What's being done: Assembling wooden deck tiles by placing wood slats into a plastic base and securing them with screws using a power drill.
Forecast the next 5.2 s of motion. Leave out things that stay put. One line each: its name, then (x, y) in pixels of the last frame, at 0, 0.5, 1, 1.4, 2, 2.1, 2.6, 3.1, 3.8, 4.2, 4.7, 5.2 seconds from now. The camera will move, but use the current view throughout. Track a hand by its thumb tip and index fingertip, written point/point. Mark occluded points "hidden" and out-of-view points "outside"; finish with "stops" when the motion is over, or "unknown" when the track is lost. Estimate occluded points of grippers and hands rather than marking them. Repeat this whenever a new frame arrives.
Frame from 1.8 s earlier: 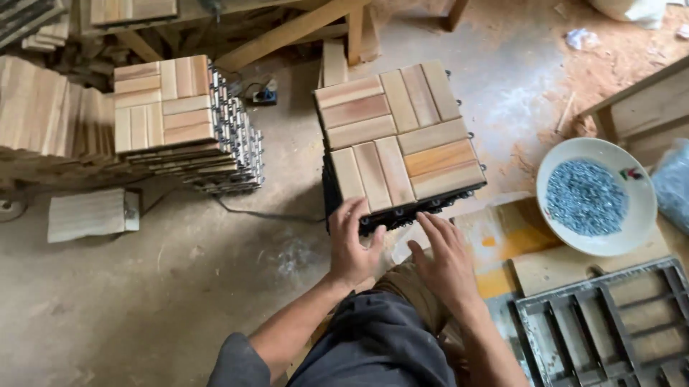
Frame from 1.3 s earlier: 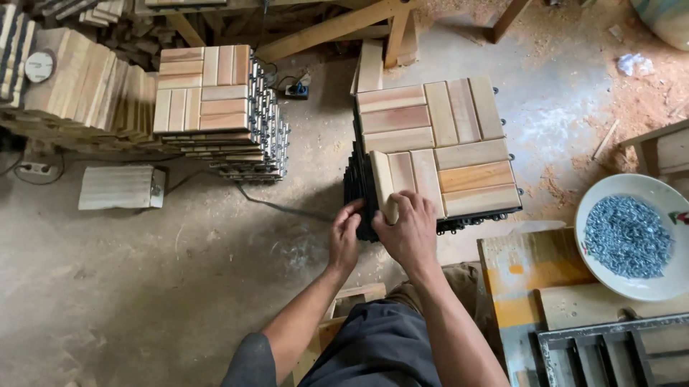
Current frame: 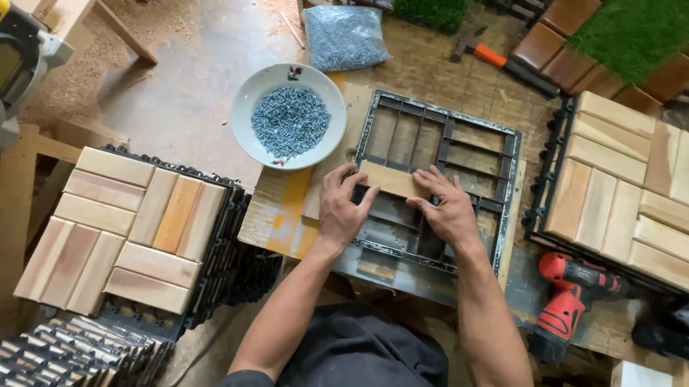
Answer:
pale tan wooden slat: (393, 181) (408, 133) stops
pinkish brown wooden slat: (148, 291) (148, 291) (136, 289) (167, 284) (385, 200) (386, 201) (402, 154) stops
pale pink wooden slat: (157, 264) (157, 264) (157, 264) (157, 264) (157, 264) (157, 264) (157, 264) (151, 260) (475, 212) (451, 218) (396, 176) (400, 175)
black metal grid jig frame: (435, 181) (435, 181) (435, 181) (435, 181) (435, 181) (435, 181) (435, 181) (435, 181) (435, 181) (439, 149) (449, 137) (449, 137)
left hand: (379, 188)/(364, 176) (347, 235)/(345, 215) (134, 327)/(112, 313) (165, 291)/(119, 279) (369, 209)/(352, 184) (374, 211)/(354, 188) (354, 228)/(343, 199) (151, 297)/(133, 288) (391, 275)/(386, 237) (406, 217)/(399, 204) (388, 193)/(362, 152) (385, 184)/(370, 162)
right hand: (408, 201)/(414, 175) (353, 214)/(350, 191) (165, 313)/(174, 275) (206, 268)/(201, 270) (395, 221)/(409, 193) (398, 220)/(410, 192) (380, 226)/(392, 193) (188, 283)/(187, 252) (458, 242)/(470, 224) (449, 238)/(466, 209) (406, 198)/(413, 165) (413, 192)/(419, 177)

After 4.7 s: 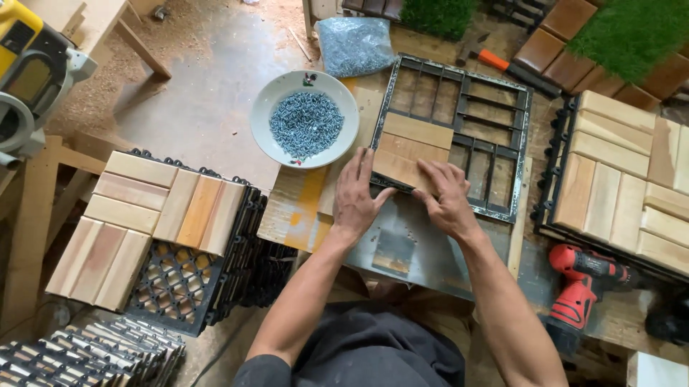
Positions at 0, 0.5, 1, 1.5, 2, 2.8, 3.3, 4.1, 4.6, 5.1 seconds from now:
light beige wooden slat: (222, 218) (222, 218) (222, 218) (222, 218) (222, 218) (344, 205) (455, 176) (460, 168) stops
left hand: (396, 188)/(371, 150) (393, 180)/(378, 160) (390, 176)/(380, 159) (401, 185)/(385, 159) (246, 233)/(218, 224) (333, 219)/(313, 195) (467, 148)/(464, 134) (473, 151)/(463, 130) (465, 167)/(461, 129) (462, 167)/(452, 121)
right hand: (413, 194)/(419, 162) (420, 188)/(426, 173) (420, 185)/(428, 167) (421, 186)/(428, 173) (287, 224)/(281, 202) (357, 220)/(358, 192) (441, 210)/(462, 182) (450, 202)/(460, 182) (445, 196)/(458, 179) (447, 197)/(466, 175)

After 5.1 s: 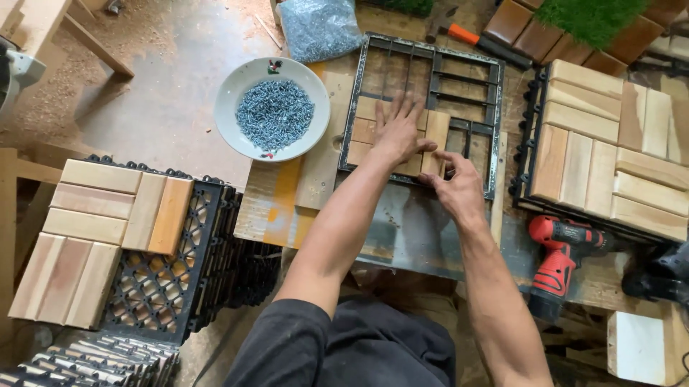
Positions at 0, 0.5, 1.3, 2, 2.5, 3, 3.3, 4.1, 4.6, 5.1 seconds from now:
orange wooden slat: (171, 216) (171, 216) (178, 233) (457, 167) (457, 157) (458, 149) (457, 152) (457, 150) (460, 155) (457, 159)
left hand: (436, 146)/(423, 99) (353, 178)/(343, 151) (176, 257)/(135, 260) (464, 150)/(465, 132) (466, 148)/(454, 110) (463, 146)/(456, 117) (463, 145)/(453, 121) (452, 186)/(455, 152) (461, 189)/(456, 157) (386, 229)/(385, 212)
right hand: (422, 177)/(440, 153) (367, 173)/(365, 151) (220, 219)/(210, 200) (446, 200)/(471, 181) (445, 191)/(462, 169) (450, 180)/(460, 165) (448, 181)/(463, 162) (479, 126)/(484, 110) (455, 128)/(465, 121) (369, 149)/(367, 134)

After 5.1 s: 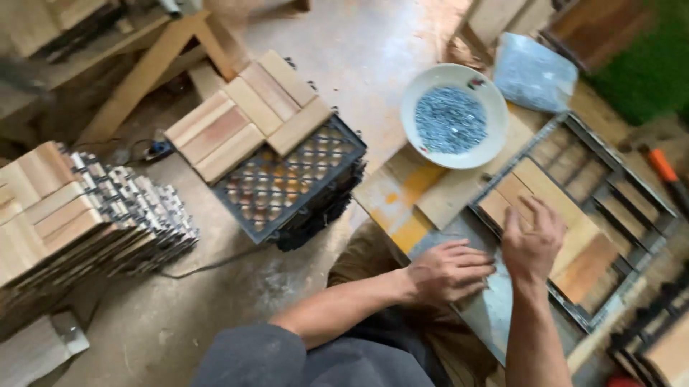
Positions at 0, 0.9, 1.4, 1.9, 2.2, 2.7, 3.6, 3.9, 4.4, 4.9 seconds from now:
beige wooden slat: (299, 126) (328, 139) (583, 267) (613, 294) (605, 289) (616, 289) (610, 289) stops
cream wooden slat: (230, 153) (230, 153) (230, 153) (230, 153) (230, 153) (230, 153) (230, 153) (230, 153) (232, 176) (332, 188)
left hand: (485, 286)/(495, 272) (313, 152)/(294, 133) (578, 246)/(587, 227) (609, 283)/(621, 254) (598, 278)/(610, 255) (611, 292)/(621, 264) (423, 230)/(427, 216) (221, 180)/(185, 165) (238, 185)/(208, 172) (326, 198)/(330, 190)
right hand: (514, 210)/(522, 197) (358, 156)/(367, 140) (540, 294)/(587, 294) (573, 312)/(594, 305) (574, 308)/(590, 305) (581, 308)/(595, 311) (445, 214)/(452, 198) (269, 180)/(259, 154) (262, 172)/(229, 154) (352, 198)/(342, 182)

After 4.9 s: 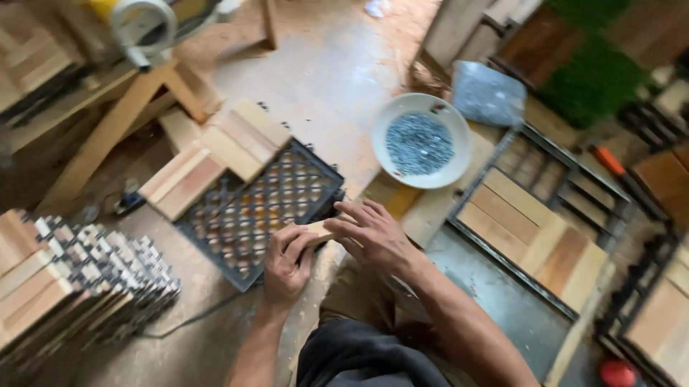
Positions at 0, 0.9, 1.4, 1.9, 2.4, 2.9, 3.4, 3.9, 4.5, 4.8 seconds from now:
cream wooden slat: (318, 231) (553, 181) (549, 177) (547, 178) (534, 204) (540, 205) stops
reddish brown wooden slat: (188, 187) (188, 187) (188, 187) (188, 187) (188, 187) (188, 187) (192, 186) (216, 234) (496, 201) (525, 187)
left hand: (313, 242)/(316, 234) (526, 222)/(522, 193) (527, 221)/(526, 189) (534, 228)/(535, 195) (522, 261)/(519, 225) (422, 257)/(417, 251) (192, 206)/(167, 197) (207, 232)/(208, 229) (493, 174)/(485, 157) (537, 161)/(537, 153)
right hand: (338, 236)/(326, 224) (541, 190)/(552, 190) (528, 186)/(545, 189) (543, 197)/(548, 190) (527, 228)/(529, 225) (401, 202)/(404, 186) (238, 219)/(227, 200) (232, 225)/(208, 211) (478, 226)/(514, 205) (500, 208)/(528, 195)

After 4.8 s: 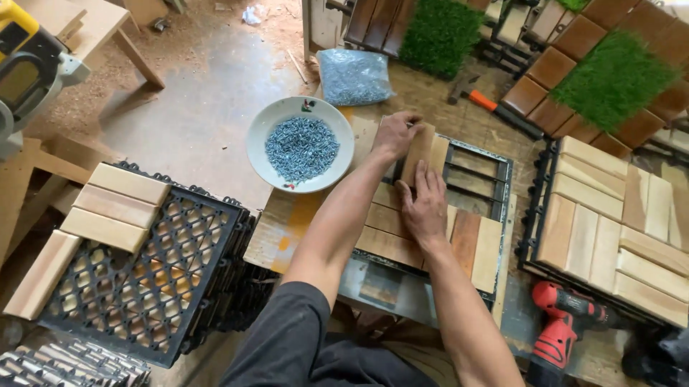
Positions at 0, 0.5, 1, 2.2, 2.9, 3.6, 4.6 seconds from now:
pink-streaked pale wooden slat: (42, 274) (42, 274) (42, 274) (42, 274) (42, 274) (83, 299) (397, 147)
left hand: (423, 124)/(422, 116) (430, 122)/(426, 116) (430, 123)/(427, 109) (425, 149)/(423, 132) (338, 234)/(336, 210) (86, 318)/(59, 317) (399, 122)/(400, 102)
right hand: (398, 183)/(419, 161) (398, 177)/(415, 160) (398, 177)/(424, 153) (392, 195)/(409, 171) (339, 250)/(343, 218) (126, 307)/(81, 290) (368, 170)/(391, 150)

